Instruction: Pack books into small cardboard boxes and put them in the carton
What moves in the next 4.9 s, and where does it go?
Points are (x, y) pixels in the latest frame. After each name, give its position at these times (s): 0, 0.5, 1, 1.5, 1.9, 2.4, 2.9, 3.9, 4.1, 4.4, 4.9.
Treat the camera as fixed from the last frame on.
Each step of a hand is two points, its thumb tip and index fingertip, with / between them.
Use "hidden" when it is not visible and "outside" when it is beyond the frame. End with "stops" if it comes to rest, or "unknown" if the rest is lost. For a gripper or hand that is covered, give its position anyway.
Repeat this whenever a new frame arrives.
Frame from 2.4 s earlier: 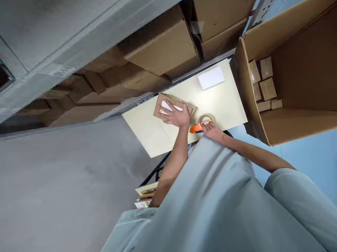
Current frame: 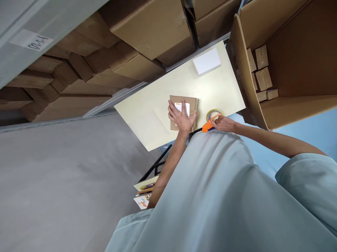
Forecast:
small cardboard box with white label: (183, 113) (187, 116) (183, 114) (177, 115) (178, 115) (179, 115) (180, 115) (169, 123) stops
orange and blue tape dispenser: (212, 122) (224, 93) (210, 97) (209, 110) (223, 113) (214, 91) (208, 94) (67, 18) outside outside outside
left hand: (195, 111)/(181, 101) (200, 122)/(193, 107) (196, 107)/(182, 96) (195, 114)/(189, 102) (196, 118)/(194, 106) (196, 119)/(194, 107) (197, 118)/(195, 106) (95, 85)/(24, 34) (40, 47)/outside (49, 31)/outside (58, 43)/outside
right hand: (216, 123)/(212, 122) (227, 99)/(225, 94) (210, 104)/(211, 98) (209, 116)/(210, 111) (226, 117)/(226, 114) (212, 99)/(214, 90) (205, 103)/(208, 96) (67, 49)/(64, 14) outside outside outside

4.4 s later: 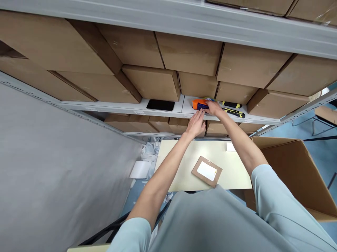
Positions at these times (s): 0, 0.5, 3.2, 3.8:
small cardboard box with white label: (206, 172) (206, 172) (211, 164) (209, 165)
right hand: (204, 110)/(205, 104) (203, 109)/(207, 102) (223, 164)/(221, 162) (221, 163)/(219, 170)

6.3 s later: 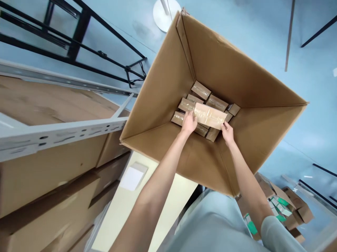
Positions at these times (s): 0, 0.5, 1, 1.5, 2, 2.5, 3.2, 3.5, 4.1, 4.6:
small cardboard box with white label: (210, 116) (201, 96) (192, 101) (192, 101) hidden hidden hidden hidden hidden hidden
right hand: (221, 123)/(221, 119) (208, 102)/(208, 99) (194, 109)/(196, 107) unknown

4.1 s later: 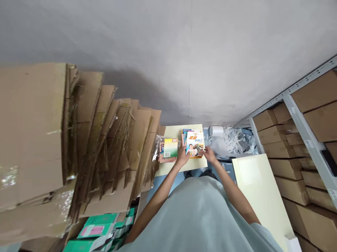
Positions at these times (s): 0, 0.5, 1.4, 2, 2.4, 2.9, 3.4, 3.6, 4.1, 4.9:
cookbook with orange title and man on cover: (195, 143) (200, 148) (281, 200) (308, 219) (309, 213) (323, 219) outside (335, 225) (333, 225) (313, 210)
left hand: (189, 151)/(189, 149) (195, 152)/(193, 151) (281, 196)/(270, 189) (310, 213)/(296, 206) (306, 205)/(294, 199) (322, 210)/(308, 203) (335, 216)/(322, 208) (330, 213)/(317, 205) (328, 214)/(314, 206) (317, 211)/(303, 203)
right hand: (200, 149)/(202, 147) (206, 152)/(207, 153) (293, 221)/(282, 216) (329, 244)/(317, 239) (332, 237)/(319, 234) outside/(334, 244) outside outside outside (324, 222)/(315, 215)

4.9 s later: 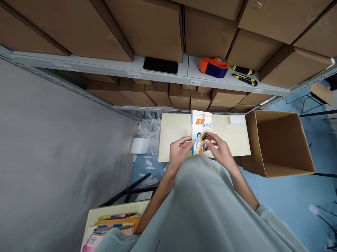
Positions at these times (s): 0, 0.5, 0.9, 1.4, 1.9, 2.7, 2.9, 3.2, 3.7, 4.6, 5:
cookbook with orange title and man on cover: (201, 132) (201, 135) (198, 142) (202, 142) (202, 144) (200, 148) (200, 151) (202, 151) (207, 145) (209, 131) (209, 124)
left hand: (197, 141)/(194, 139) (204, 149)/(207, 148) (191, 140)/(189, 137) (197, 143)/(196, 144) (194, 143)/(195, 142) (192, 147)/(194, 144) (191, 148)/(193, 145) (193, 148)/(195, 144) (198, 143)/(199, 142) (206, 128)/(203, 131) (214, 130)/(210, 129)
right hand: (205, 140)/(205, 133) (202, 141)/(202, 141) (209, 143)/(205, 141) (211, 142)/(210, 143) (213, 143)/(210, 141) (209, 148)/(209, 143) (211, 151)/(209, 145) (213, 151)/(210, 146) (218, 145)/(213, 147) (217, 130)/(217, 127) (208, 136)/(207, 129)

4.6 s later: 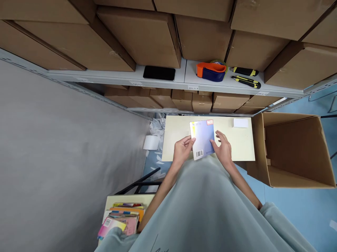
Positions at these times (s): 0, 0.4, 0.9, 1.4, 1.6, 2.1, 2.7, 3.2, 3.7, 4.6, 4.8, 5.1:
cookbook with orange title and man on cover: (203, 139) (203, 132) (205, 137) (206, 139) (205, 140) (205, 141) (205, 144) (206, 151) (203, 146) (202, 141) stops
left hand: (197, 138)/(197, 138) (206, 140)/(204, 136) (195, 139)/(194, 138) (196, 142)/(194, 142) (195, 143)/(195, 143) (197, 145)/(193, 144) (193, 147)/(192, 145) (197, 150)/(200, 150) (192, 147)/(194, 145) (195, 141)/(195, 139) (192, 143)/(193, 141) (197, 146)/(199, 147)
right hand: (211, 139)/(213, 133) (201, 144)/(202, 136) (212, 140)/(209, 136) (211, 141)/(210, 140) (209, 140)/(211, 143) (211, 145)/(209, 143) (212, 147)/(208, 143) (213, 153)/(206, 151) (210, 148)/(207, 144) (208, 145)/(206, 142) (209, 147)/(207, 146) (207, 142)/(208, 145)

